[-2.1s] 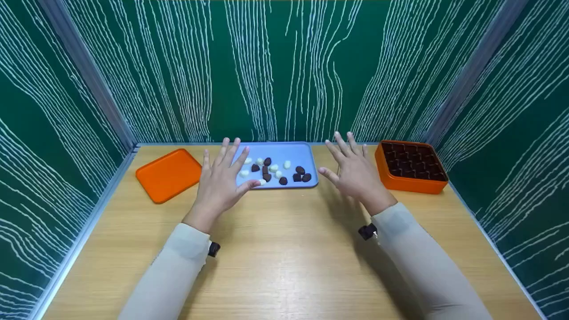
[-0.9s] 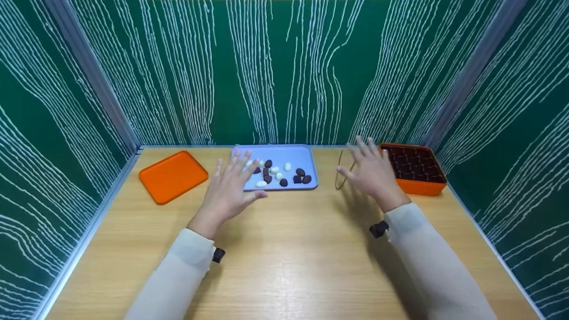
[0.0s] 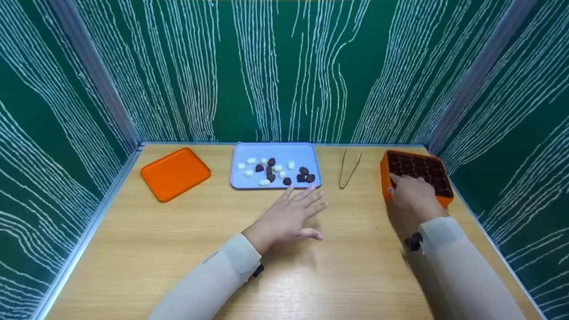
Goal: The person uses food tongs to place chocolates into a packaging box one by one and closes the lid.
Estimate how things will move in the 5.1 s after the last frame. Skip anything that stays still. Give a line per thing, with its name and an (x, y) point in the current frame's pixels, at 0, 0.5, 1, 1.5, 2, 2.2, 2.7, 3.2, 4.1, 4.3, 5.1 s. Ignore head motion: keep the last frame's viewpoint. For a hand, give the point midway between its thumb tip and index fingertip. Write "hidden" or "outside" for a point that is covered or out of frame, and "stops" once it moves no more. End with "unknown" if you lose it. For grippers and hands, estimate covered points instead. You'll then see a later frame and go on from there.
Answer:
orange chocolate box with compartments: (416, 178) (393, 199) (347, 217) (303, 218) (281, 220) stops
metal food tongs: (349, 170) (349, 170) (349, 170) (349, 170) (349, 170) (349, 170) (343, 159) (341, 160) (317, 167) (314, 169) (314, 171)
left hand: (337, 217) (323, 213) (302, 201) (284, 198) (273, 200) (272, 198) (277, 209) (275, 214) stops
right hand: (400, 181) (373, 204) (327, 226) (282, 230) (265, 236) (284, 216) (349, 167) (355, 173) (343, 160) stops

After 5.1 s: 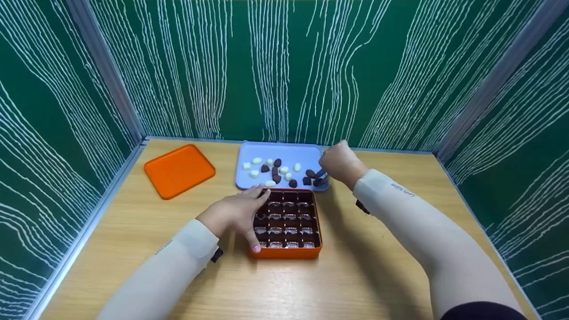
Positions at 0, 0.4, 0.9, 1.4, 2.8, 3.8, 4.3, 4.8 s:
metal food tongs: (322, 175) (323, 175) (321, 172) (308, 188) (322, 169) (312, 171) (313, 176) (304, 180)
oval dark chocolate: (317, 182) (318, 183) (316, 179) (304, 195) hidden hidden hidden hidden
right hand: (348, 164) (352, 165) (350, 164) (331, 182) (342, 170) (335, 165) (340, 165) (332, 174)

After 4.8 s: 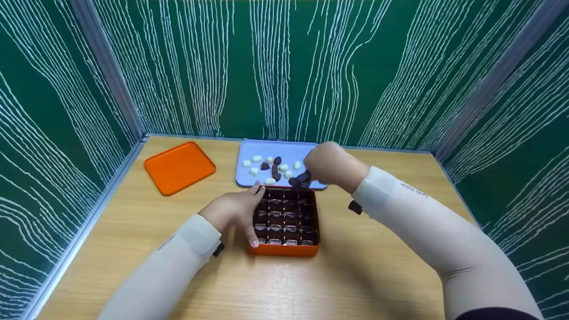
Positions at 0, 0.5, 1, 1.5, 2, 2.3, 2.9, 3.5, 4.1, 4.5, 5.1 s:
metal food tongs: (305, 177) (293, 190) (292, 191) (315, 161) (318, 167) (317, 168) (303, 168) (282, 186) (278, 195) (280, 186) (304, 174)
square dark chocolate: (298, 184) (290, 197) hidden hidden hidden hidden hidden hidden hidden hidden hidden
oval dark chocolate: (310, 171) (310, 171) (310, 171) (310, 171) (310, 171) (311, 173) (294, 174) (276, 194) (277, 201) hidden hidden
right hand: (332, 171) (316, 180) (315, 180) (335, 162) (337, 165) (336, 167) (326, 168) (304, 182) (297, 182) (301, 180) (322, 172)

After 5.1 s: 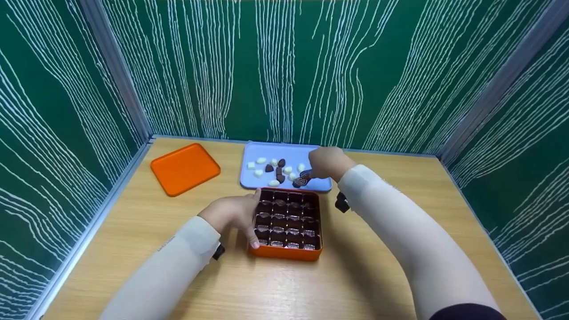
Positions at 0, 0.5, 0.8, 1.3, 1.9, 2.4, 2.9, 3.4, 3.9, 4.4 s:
metal food tongs: (308, 176) (306, 177) (311, 178) (310, 178) (284, 177) (268, 190) (266, 194) (292, 164) (300, 173) (304, 174)
round dark chocolate: (297, 183) (297, 184) (304, 184) (303, 184) (276, 186) (264, 196) (263, 201) hidden hidden hidden
right hand: (325, 174) (324, 175) (328, 174) (328, 175) (307, 177) (291, 183) (288, 182) (313, 165) (321, 172) (325, 173)

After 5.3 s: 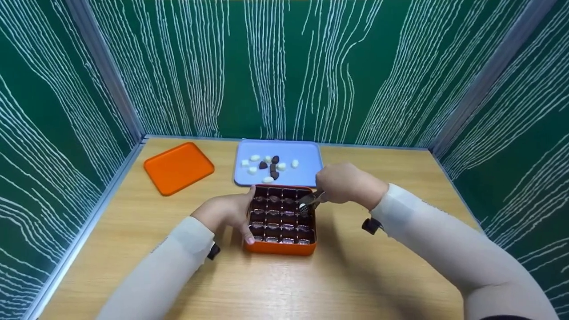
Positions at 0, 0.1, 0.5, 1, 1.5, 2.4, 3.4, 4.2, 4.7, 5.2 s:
metal food tongs: (312, 200) (311, 201) (306, 205) (308, 191) (307, 160) (312, 163) (306, 167) (313, 169) (315, 166) (310, 184)
oval white chocolate: (295, 164) (295, 164) (295, 164) (295, 164) (295, 164) (297, 166) (298, 168) (303, 172) (305, 168) (295, 190)
right hand: (333, 196) (333, 197) (328, 195) (327, 190) (326, 164) (332, 163) (327, 166) (329, 167) (339, 168) (331, 185)

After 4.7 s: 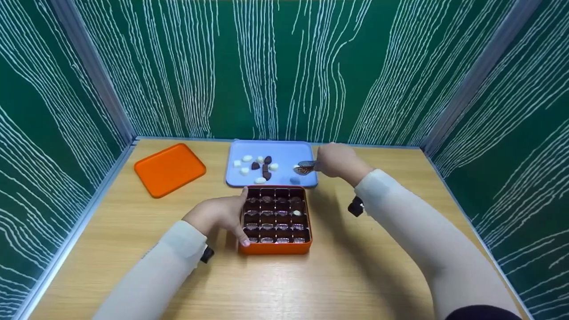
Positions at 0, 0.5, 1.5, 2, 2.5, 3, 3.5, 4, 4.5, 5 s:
metal food tongs: (307, 166) (301, 184) (284, 205) (281, 172) (272, 174) stops
oval white chocolate: (297, 168) (286, 191) (281, 213) stops
right hand: (331, 168) (322, 185) (304, 196) (303, 173) (294, 171) stops

